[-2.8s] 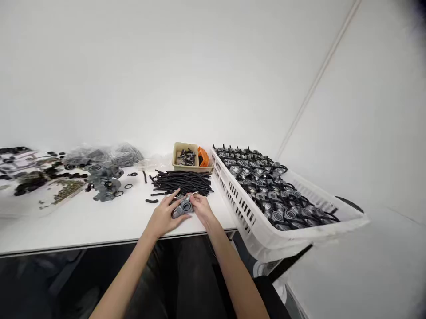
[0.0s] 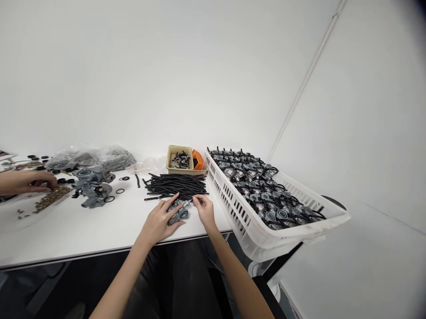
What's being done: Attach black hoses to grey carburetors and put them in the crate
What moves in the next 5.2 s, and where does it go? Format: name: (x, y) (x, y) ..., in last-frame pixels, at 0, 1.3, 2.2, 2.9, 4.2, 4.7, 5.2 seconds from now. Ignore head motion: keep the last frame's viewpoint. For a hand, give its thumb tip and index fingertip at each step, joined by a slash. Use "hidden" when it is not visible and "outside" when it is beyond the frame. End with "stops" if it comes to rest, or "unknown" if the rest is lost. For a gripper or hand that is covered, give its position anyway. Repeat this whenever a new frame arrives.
grey carburetor: (178, 212) (179, 214) (179, 213) (176, 214) (161, 202) (160, 201) (156, 208)
short black hose: (198, 201) hidden hidden (194, 199) (168, 185) (158, 186) (148, 188)
left hand: (182, 221)/(185, 203) (182, 222)/(187, 207) (182, 219)/(185, 204) (181, 220)/(183, 203) (168, 205)/(165, 202) (164, 202)/(158, 189) (144, 195)/(157, 193)
right hand: (195, 198)/(193, 198) (194, 197)/(197, 208) (191, 194)/(191, 204) (187, 202)/(187, 200) (169, 181)/(165, 185) (165, 201)/(164, 189) (157, 206)/(155, 195)

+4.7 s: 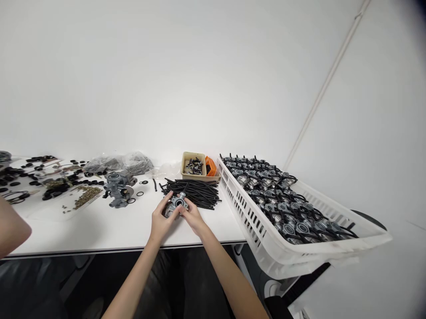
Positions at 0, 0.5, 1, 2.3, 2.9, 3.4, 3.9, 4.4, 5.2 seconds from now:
grey carburetor: (176, 206) (172, 212) (156, 208) (165, 205) stops
short black hose: (175, 191) (165, 192) (141, 191) (153, 186) (154, 185) (154, 185) (156, 186) stops
long black hose: hidden hidden (194, 187) (225, 192) (221, 197) (201, 211) (202, 212) (205, 217) (202, 222)
left hand: (179, 206)/(174, 194) (162, 199)/(173, 197) (142, 202)/(158, 197) (156, 200)/(164, 198) (158, 199)/(164, 198) (159, 199)/(163, 199) (160, 199)/(162, 199) stops
right hand: (180, 206)/(179, 194) (173, 210)/(171, 199) (190, 190)/(186, 185) (223, 191)/(225, 187) (210, 191)/(212, 187) (179, 211)/(180, 211) (179, 211)/(182, 214) (179, 212)/(182, 215) (176, 214)/(180, 217)

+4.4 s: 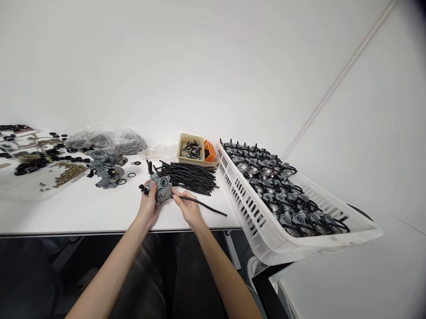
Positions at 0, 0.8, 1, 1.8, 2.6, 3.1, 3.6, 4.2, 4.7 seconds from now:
grey carburetor: (162, 187) (161, 188) (160, 188) (161, 189) (162, 189) (165, 192) (168, 195) (168, 199) (169, 203)
short black hose: (150, 167) (151, 168) (150, 169) (155, 169) (158, 171) hidden hidden hidden (168, 220)
long black hose: (202, 204) (199, 208) (197, 212) (195, 218) (195, 227) (200, 208) (181, 199) (173, 210) hidden
left hand: (156, 181)/(156, 181) (155, 182)/(153, 180) (155, 182)/(153, 180) (157, 183)/(154, 180) (163, 186)/(153, 179) unknown
right hand: (174, 197)/(177, 200) (171, 199)/(175, 202) (169, 200)/(175, 203) (179, 192)/(178, 210) (177, 195)/(177, 210) (179, 198)/(183, 195) (181, 197)/(189, 194) (176, 200)/(180, 185) (176, 210)/(177, 185)

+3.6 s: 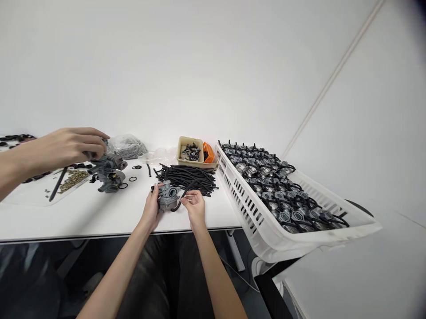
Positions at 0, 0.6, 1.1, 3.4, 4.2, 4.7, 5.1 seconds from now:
short black hose: hidden hidden (168, 221) (173, 209) hidden hidden hidden
long black hose: (181, 200) (174, 211) hidden (182, 206) (177, 200) (181, 199) (180, 200)
right hand: (181, 198)/(188, 195) (176, 202)/(179, 187) (176, 210)/(177, 187) (184, 196)/(183, 186) (174, 202)/(174, 200) (183, 201)/(180, 200) (183, 202)/(179, 201)

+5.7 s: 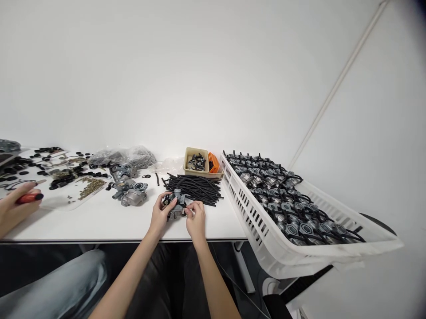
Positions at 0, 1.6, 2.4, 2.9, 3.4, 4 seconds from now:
grey carburetor: (176, 205) (179, 209) (311, 205) (265, 188) (257, 187) (260, 185)
long black hose: (188, 209) (179, 216) (331, 210) hidden hidden hidden
right hand: (189, 210)/(187, 210) (171, 222)/(190, 197) (313, 209)/(331, 183) (260, 190)/(261, 175) (253, 190)/(256, 175) (274, 195)/(276, 175)

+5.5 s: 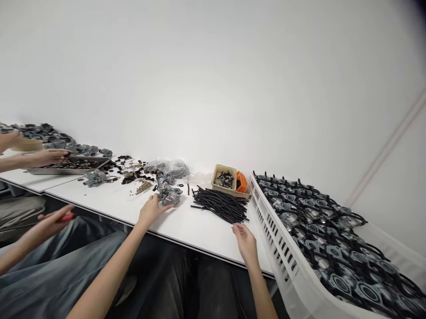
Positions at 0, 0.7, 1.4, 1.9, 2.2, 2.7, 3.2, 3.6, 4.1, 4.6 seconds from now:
grey carburetor: (169, 196) (177, 207) (179, 208) (176, 204) (182, 209) (212, 222) stops
left hand: (173, 204)/(163, 197) (180, 214)/(179, 196) (181, 211)/(177, 201) (172, 199)/(169, 194) (187, 211)/(183, 196) (210, 227)/(208, 206) (159, 197)/(154, 198) (161, 197)/(157, 200) (161, 200)/(155, 202) (166, 175)/(163, 176)

